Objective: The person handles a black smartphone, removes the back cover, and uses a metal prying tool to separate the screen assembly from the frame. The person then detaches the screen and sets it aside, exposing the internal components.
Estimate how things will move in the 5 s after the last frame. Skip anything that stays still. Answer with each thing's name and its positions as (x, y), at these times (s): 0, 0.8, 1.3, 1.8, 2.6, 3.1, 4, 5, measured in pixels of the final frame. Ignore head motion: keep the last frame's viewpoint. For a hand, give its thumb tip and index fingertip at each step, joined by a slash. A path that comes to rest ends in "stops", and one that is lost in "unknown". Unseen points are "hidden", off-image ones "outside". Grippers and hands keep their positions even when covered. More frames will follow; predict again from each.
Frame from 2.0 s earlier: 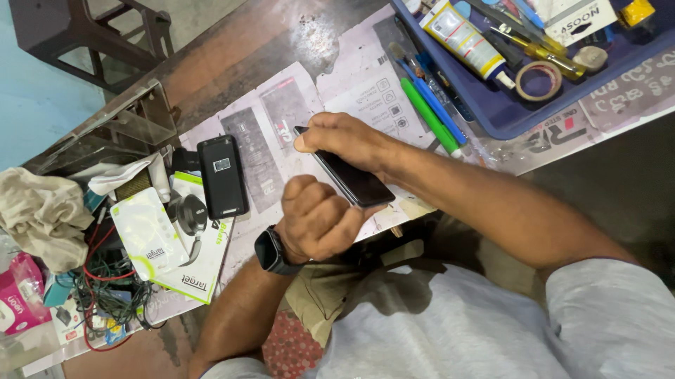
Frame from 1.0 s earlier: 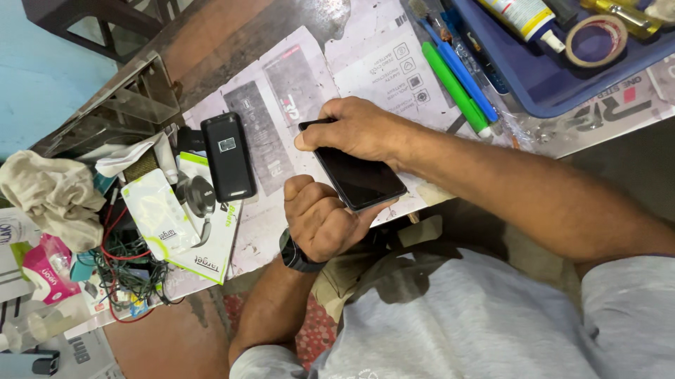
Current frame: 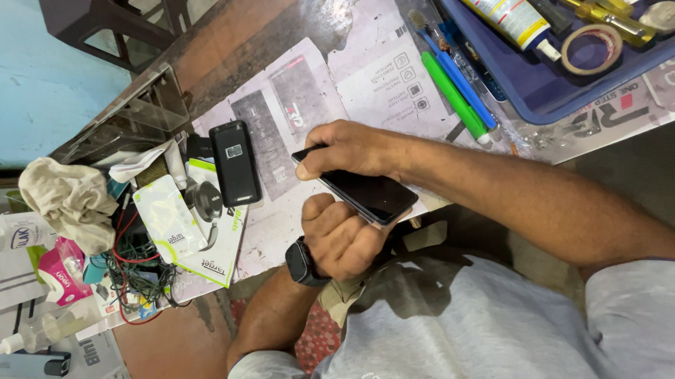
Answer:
black smartphone with silver back cover: (355, 186) (351, 168) (356, 159) (357, 148) (356, 137) (357, 128) (333, 132) (330, 142)
left hand: (397, 208)/(380, 220) (366, 198)/(351, 214) (370, 194)/(356, 204) (382, 186)/(374, 195) (402, 198)/(404, 187) (383, 196)/(333, 140) (344, 175)/(311, 132) (317, 158)/(279, 99)
right hand: (301, 171)/(312, 172) (303, 143)/(317, 145) (309, 129)/(323, 136) (313, 112)/(324, 123) (317, 96)/(332, 113) (320, 82)/(327, 94) (312, 126)/(292, 60) (318, 122)/(314, 67)

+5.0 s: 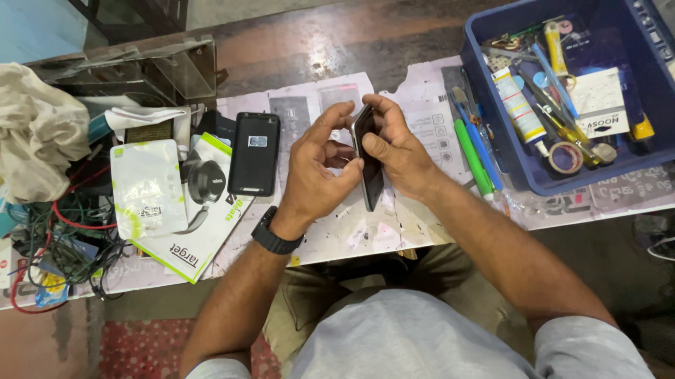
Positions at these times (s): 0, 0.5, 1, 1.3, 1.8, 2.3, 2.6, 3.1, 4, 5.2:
black smartphone with silver back cover: (367, 157) (366, 162) (371, 156) (371, 160) (366, 161) (368, 161) (368, 162) (364, 164) (362, 170) (364, 177)
left hand: (356, 164)/(347, 107) (354, 151)/(353, 108) (355, 151)/(328, 113) (341, 147)/(341, 137) (339, 151)/(342, 145) (341, 158)/(344, 152) (346, 162)/(349, 160) (343, 165)/(342, 162) (348, 166)/(337, 154) (351, 176)/(330, 152)
right hand: (369, 137)/(365, 98) (365, 130)/(360, 114) (372, 173)/(349, 119) (373, 174)/(349, 121) (368, 180)/(346, 124) (371, 184)/(344, 126) (370, 187)/(343, 127) (365, 189)/(344, 131) (366, 183)/(341, 142) (369, 186)/(340, 151)

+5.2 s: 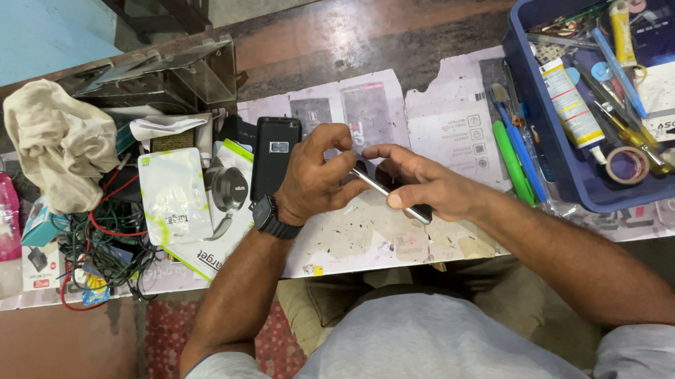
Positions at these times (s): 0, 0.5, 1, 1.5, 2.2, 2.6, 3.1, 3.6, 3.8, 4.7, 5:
black smartphone with silver back cover: (388, 188) (387, 186) (386, 180) (383, 180) (380, 180) (384, 179) (382, 171) (388, 166) (383, 166) stops
left hand: (374, 188)/(351, 163) (378, 184)/(354, 159) (410, 215)/(401, 198) (416, 219)/(408, 211) (421, 224)/(414, 220) (417, 225)/(408, 219) (409, 220)/(411, 222) (381, 175)/(357, 116) (369, 168)/(359, 104) (364, 172)/(362, 109) (363, 171)/(364, 110)
right hand: (393, 201)/(363, 157) (391, 176)/(359, 153) (393, 173)/(364, 144) (385, 177)/(361, 148) (386, 187)/(358, 150) (430, 174)/(357, 145) (388, 172)/(363, 131) (389, 175)/(377, 116) (384, 184)/(378, 116) (377, 187)/(384, 119) (377, 186)/(386, 117)

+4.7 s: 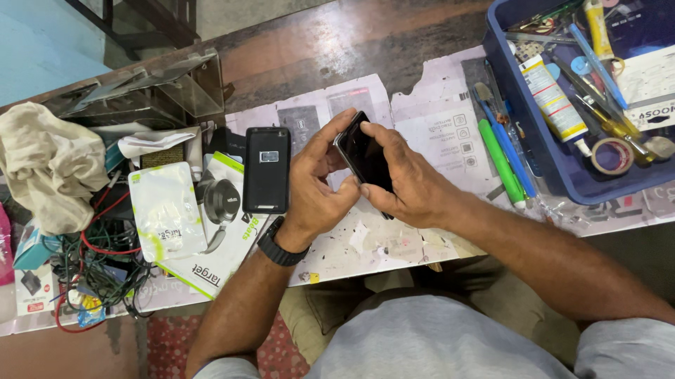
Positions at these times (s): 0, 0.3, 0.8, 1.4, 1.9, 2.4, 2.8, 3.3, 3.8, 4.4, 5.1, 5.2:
left hand: (354, 176)/(348, 114) (353, 175)/(350, 115) (348, 173)/(349, 121) (345, 167)/(350, 128) (341, 164)/(350, 131) (339, 160)/(347, 135) (356, 160)/(344, 111) (405, 224)/(371, 120) (393, 209)/(367, 112) (387, 210)/(372, 118) (393, 220)/(374, 116) (392, 215)/(375, 118)
right hand: (367, 190)/(370, 123) (368, 189)/(372, 121) (366, 189)/(374, 122) (367, 191)/(373, 122) (367, 193)/(373, 125) (366, 195)/(373, 129) (372, 182)/(376, 117) (375, 163)/(366, 119) (381, 200)/(361, 123) (387, 206)/(361, 125) (391, 200)/(360, 124) (393, 202)/(363, 127)

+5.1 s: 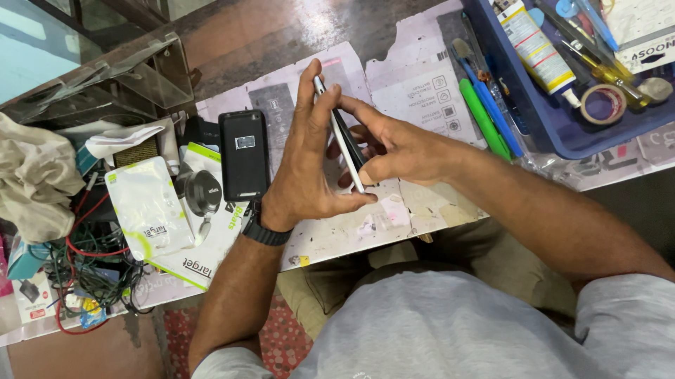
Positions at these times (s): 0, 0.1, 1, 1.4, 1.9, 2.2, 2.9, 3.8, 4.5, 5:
black smartphone with silver back cover: (342, 134) (342, 135) (343, 129) (334, 130) (332, 151) (346, 155) (354, 137) (358, 153) (354, 146) (364, 134)
left hand: (374, 196)/(335, 87) (373, 192)/(335, 89) (366, 186)/(332, 85) (363, 181)/(327, 87) (311, 156)/(336, 90) (318, 149)/(361, 108) (350, 156)/(331, 120) (366, 179)/(355, 161) (383, 203)/(367, 178) (376, 190)/(366, 180)
right hand: (369, 177)/(331, 97) (370, 179)/(335, 100) (363, 162)/(332, 102) (360, 168)/(335, 94) (349, 189)/(324, 132) (352, 187)/(327, 129) (343, 121)/(318, 85) (339, 134)/(327, 102) (341, 119)/(333, 94) (353, 93)/(341, 73)

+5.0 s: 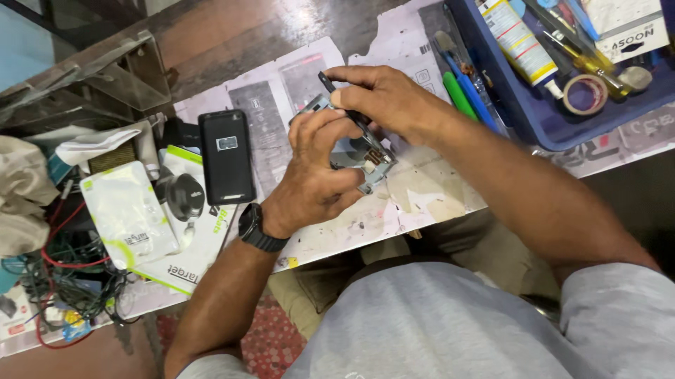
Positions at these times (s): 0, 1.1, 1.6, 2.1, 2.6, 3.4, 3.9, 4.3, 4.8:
black smartphone with silver back cover: (351, 138) (351, 130) (344, 141) (318, 170) (314, 217) (280, 178) (275, 176) (276, 170) (308, 194)
left hand: (363, 194)/(353, 184) (348, 150)/(346, 136) (315, 121)/(306, 96) (234, 147)/(285, 141) (241, 194)/(322, 179) (225, 167)/(275, 134) (226, 167)/(270, 131) (227, 166)/(273, 122) (296, 187)/(296, 128)
right hand: (341, 97)/(328, 77) (335, 96)/(313, 97) (335, 95)/(313, 122) (348, 193)/(328, 165) (304, 206)/(283, 183) (292, 210)/(287, 146) (292, 210)/(282, 155) (297, 202)/(286, 150) (318, 220)/(283, 126)

